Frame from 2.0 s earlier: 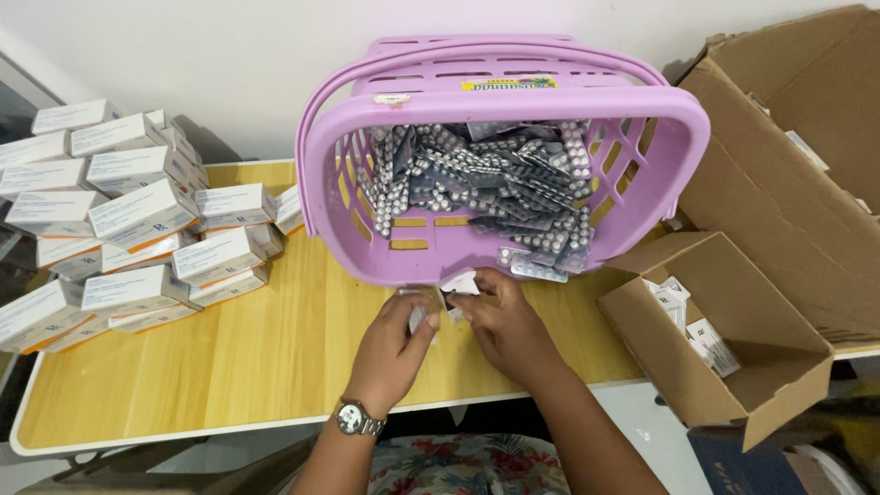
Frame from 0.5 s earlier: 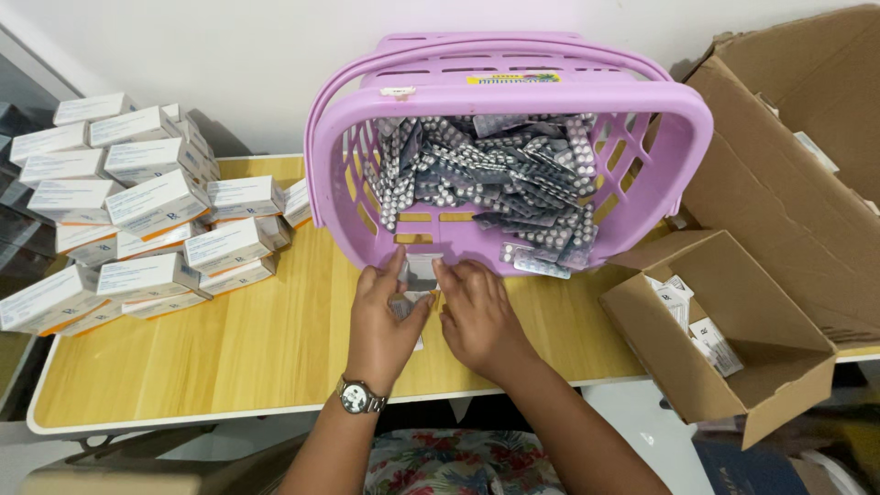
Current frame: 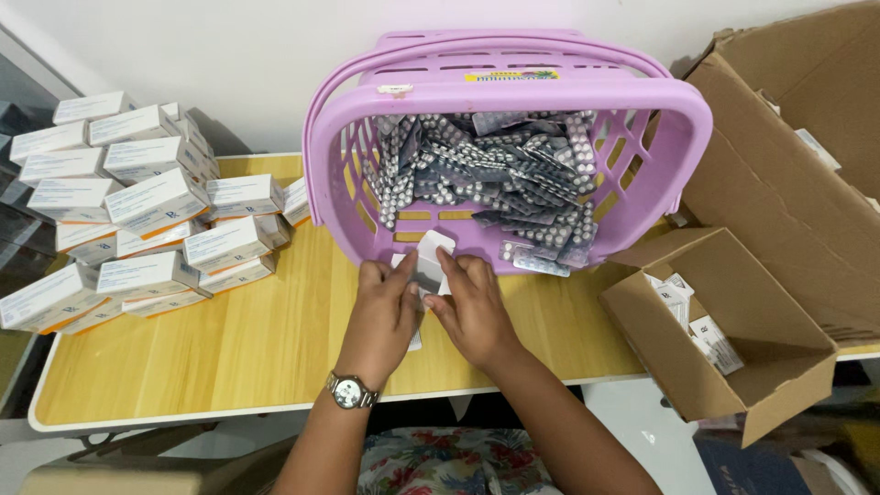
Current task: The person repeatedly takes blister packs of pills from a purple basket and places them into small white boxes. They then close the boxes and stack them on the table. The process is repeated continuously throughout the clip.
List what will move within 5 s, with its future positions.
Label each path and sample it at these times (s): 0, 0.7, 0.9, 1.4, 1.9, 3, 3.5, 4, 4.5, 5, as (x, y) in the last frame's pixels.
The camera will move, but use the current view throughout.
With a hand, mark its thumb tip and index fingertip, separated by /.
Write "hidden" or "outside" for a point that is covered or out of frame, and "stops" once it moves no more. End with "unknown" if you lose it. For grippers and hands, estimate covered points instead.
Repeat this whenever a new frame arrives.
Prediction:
small white medicine box: (428, 272) (435, 283) (441, 285) (442, 289) stops
stack of pill blister packs: hidden hidden hidden hidden hidden (486, 152) (447, 192) (427, 183) stops
pill blister pack: hidden hidden hidden hidden hidden hidden hidden hidden (483, 188) (457, 170)
left hand: (416, 290)/(415, 253) (431, 307)/(410, 254) (433, 307)/(421, 260) (451, 318)/(426, 249) (437, 232)/(425, 202) (433, 192)/(430, 174) (443, 205)/(450, 163) (421, 186)/(422, 153) stops
right hand: (428, 302)/(441, 249) (430, 304)/(443, 255) (433, 302)/(444, 264) (513, 237)/(525, 197) (516, 207)/(537, 158) (504, 165)/(518, 160) (464, 191)/(466, 182) (462, 236)/(454, 206) (475, 188)/(473, 183) (467, 197)/(463, 190)

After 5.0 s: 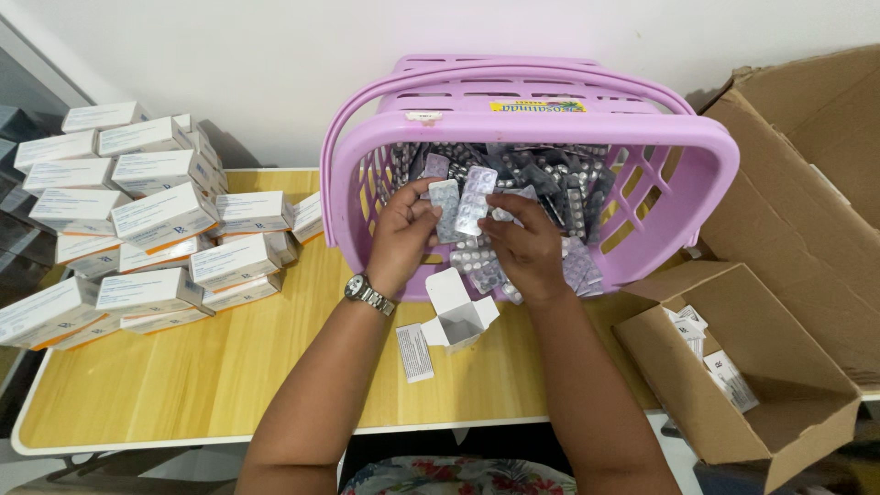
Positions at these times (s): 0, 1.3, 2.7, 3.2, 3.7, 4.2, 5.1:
pill blister pack: (476, 201) (471, 226) (472, 214) hidden hidden hidden hidden
pill blister pack: hidden hidden hidden hidden hidden (540, 200) (475, 202)
left hand: (439, 211)/(443, 185) (448, 226)/(462, 205) (446, 216)/(446, 192) (454, 225)/(450, 188) (444, 219)/(443, 186) (439, 215)/(437, 184) (448, 222)/(442, 190)
right hand: (484, 228)/(481, 222) (458, 241)/(467, 217) (470, 228)/(481, 186) (467, 226)/(473, 204) (490, 215)/(491, 208) (487, 239)/(494, 226) (492, 216)/(497, 198)

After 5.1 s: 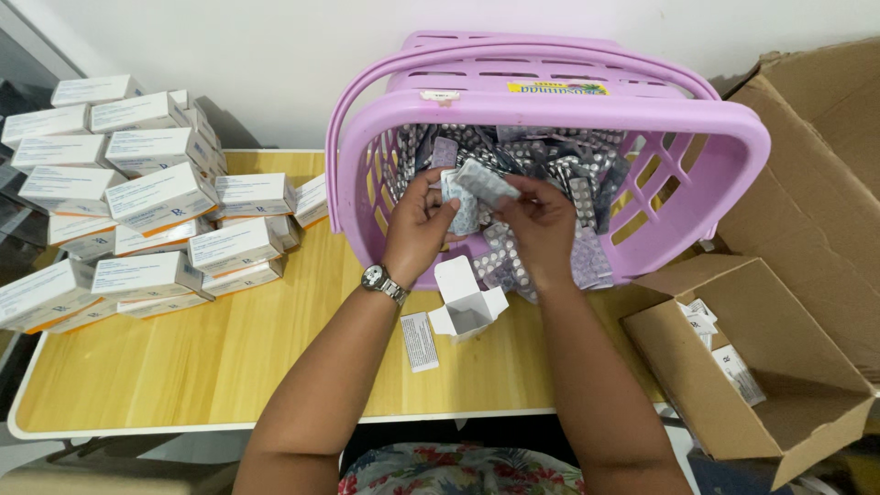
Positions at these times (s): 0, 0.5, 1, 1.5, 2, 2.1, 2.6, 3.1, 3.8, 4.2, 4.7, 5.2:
pill blister pack: hidden hidden hidden (495, 185) (498, 201) (492, 194) (473, 186) hidden hidden hidden hidden hidden
left hand: (458, 204)/(452, 171) (456, 205)/(445, 166) (454, 204)/(441, 165) (452, 198)/(440, 159) (459, 202)/(449, 160) (460, 203)/(450, 160) (458, 203)/(446, 156) (453, 202)/(440, 156) (453, 204)/(440, 160) (454, 209)/(446, 158) (466, 223)/(462, 165) (456, 207)/(443, 157)
right hand: (503, 199)/(509, 180) (498, 207)/(497, 199) (503, 229)/(503, 208) (509, 216)/(502, 210) (500, 214)/(509, 209) (496, 215)/(499, 209) (488, 221)/(478, 214) (487, 228)/(491, 202) (513, 195)/(508, 183) (507, 202)/(524, 178) (486, 207)/(497, 180) (508, 246)/(503, 226)

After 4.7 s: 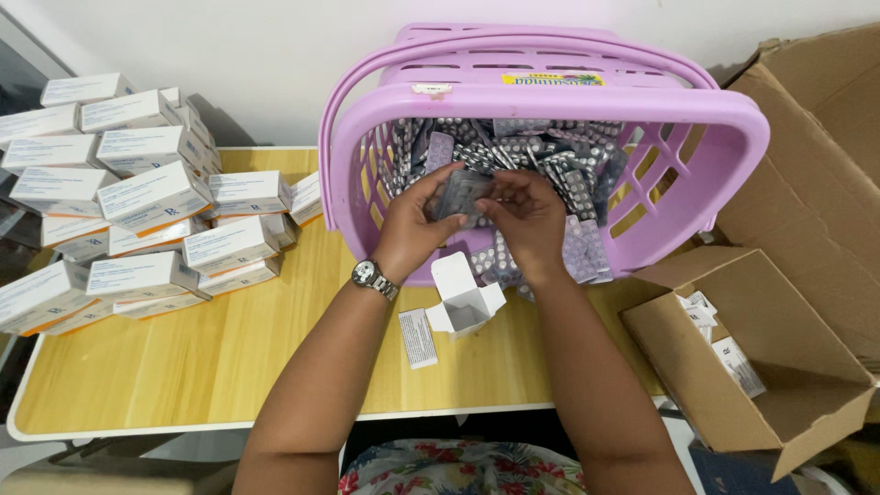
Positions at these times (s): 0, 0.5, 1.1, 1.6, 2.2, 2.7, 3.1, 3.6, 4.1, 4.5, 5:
stack of pill blister packs: (461, 197) (453, 189) (453, 192) (451, 191) (445, 188) (441, 186) (444, 190) (455, 198) (446, 195) (445, 196) (453, 201)
pill blister pack: hidden (517, 239) (501, 199) hidden hidden hidden hidden hidden hidden hidden hidden
pill blister pack: hidden (485, 253) (485, 253) (485, 253) (485, 258) (493, 209) (500, 198) (480, 204) hidden hidden hidden
pill blister pack: hidden hidden hidden hidden hidden (504, 265) (504, 265) (504, 265) (504, 266) (497, 213) hidden
left hand: (463, 221)/(458, 163) (453, 205)/(439, 154) (457, 209)/(442, 158) (457, 210)/(438, 162) (448, 202)/(429, 158) (446, 200)/(425, 157) (449, 203)/(430, 158) (465, 217)/(447, 166) (458, 208)/(438, 159) (458, 210)/(438, 161) (471, 225)/(455, 171)
right hand: (483, 205)/(494, 178) (505, 243)/(501, 223) (526, 187)/(530, 169) (474, 206)/(484, 216) (478, 279)/(470, 257) (500, 202)/(499, 196) (513, 195)/(523, 167) (490, 203)/(505, 170) (506, 282)/(491, 251) (501, 216)/(502, 205) (478, 210)/(483, 202)

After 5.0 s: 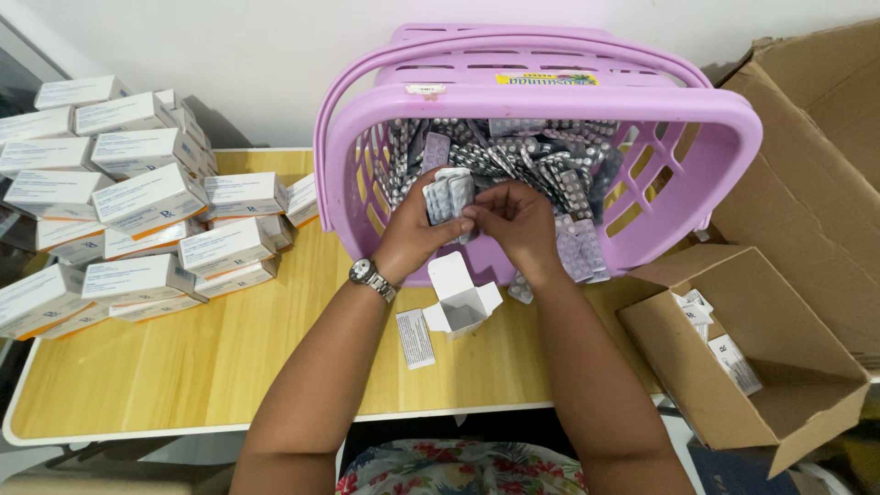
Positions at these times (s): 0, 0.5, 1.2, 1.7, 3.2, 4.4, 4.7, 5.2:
stack of pill blister packs: (450, 201) (440, 200) (422, 199) (422, 198) (444, 218) (441, 210) (438, 213) (427, 240)
left hand: (467, 224)/(450, 171) (435, 202)/(441, 176) (420, 176)/(433, 178) (419, 177)/(439, 170) (432, 202)/(465, 185) (446, 224)/(457, 183) (446, 232)/(458, 191) (419, 275)/(456, 234)
right hand: (475, 209)/(479, 201) (523, 220)/(530, 200) (506, 209)/(499, 203) (497, 214)/(490, 209) (426, 287)/(414, 161) (441, 272)/(434, 151) (432, 259)/(435, 163) (412, 273)/(402, 206)

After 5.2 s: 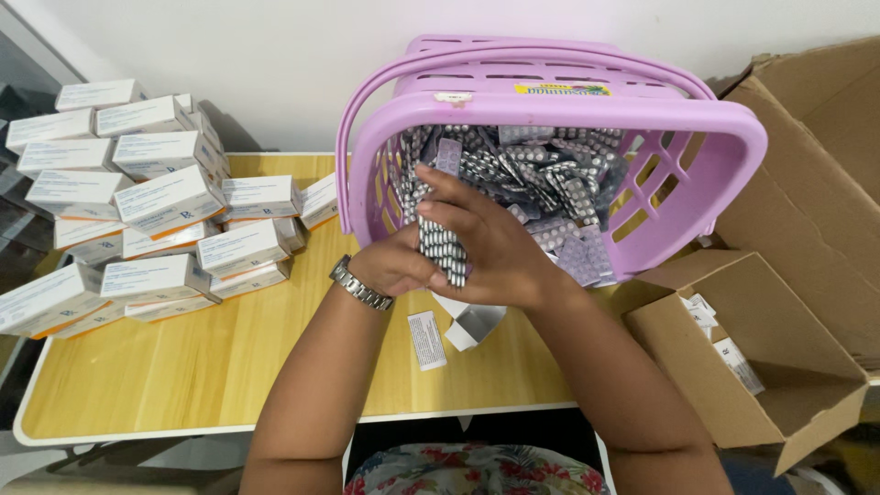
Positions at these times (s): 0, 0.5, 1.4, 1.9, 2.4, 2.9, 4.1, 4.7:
folded paper leaflet: (428, 341) (428, 341) (428, 341) (428, 343) (429, 344) (430, 346) (483, 305) (486, 303)
stack of pill blister packs: (441, 245) (450, 224) (539, 290) (499, 309) (489, 319) (480, 329) (484, 321) (484, 323)
left hand: (432, 279)/(468, 239) (477, 255)/(466, 162) (500, 376)/(437, 277) (484, 347)/(439, 261) (486, 345)/(444, 262) (433, 359)/(421, 293) (483, 352)/(473, 286) (482, 353)/(465, 279)
right hand: (427, 276)/(423, 210) (446, 255)/(442, 179) (530, 287)/(536, 255) (482, 323)/(475, 297) (470, 336)/(452, 307) (465, 361)/(451, 316) (508, 309)/(496, 302) (506, 313)/(506, 294)

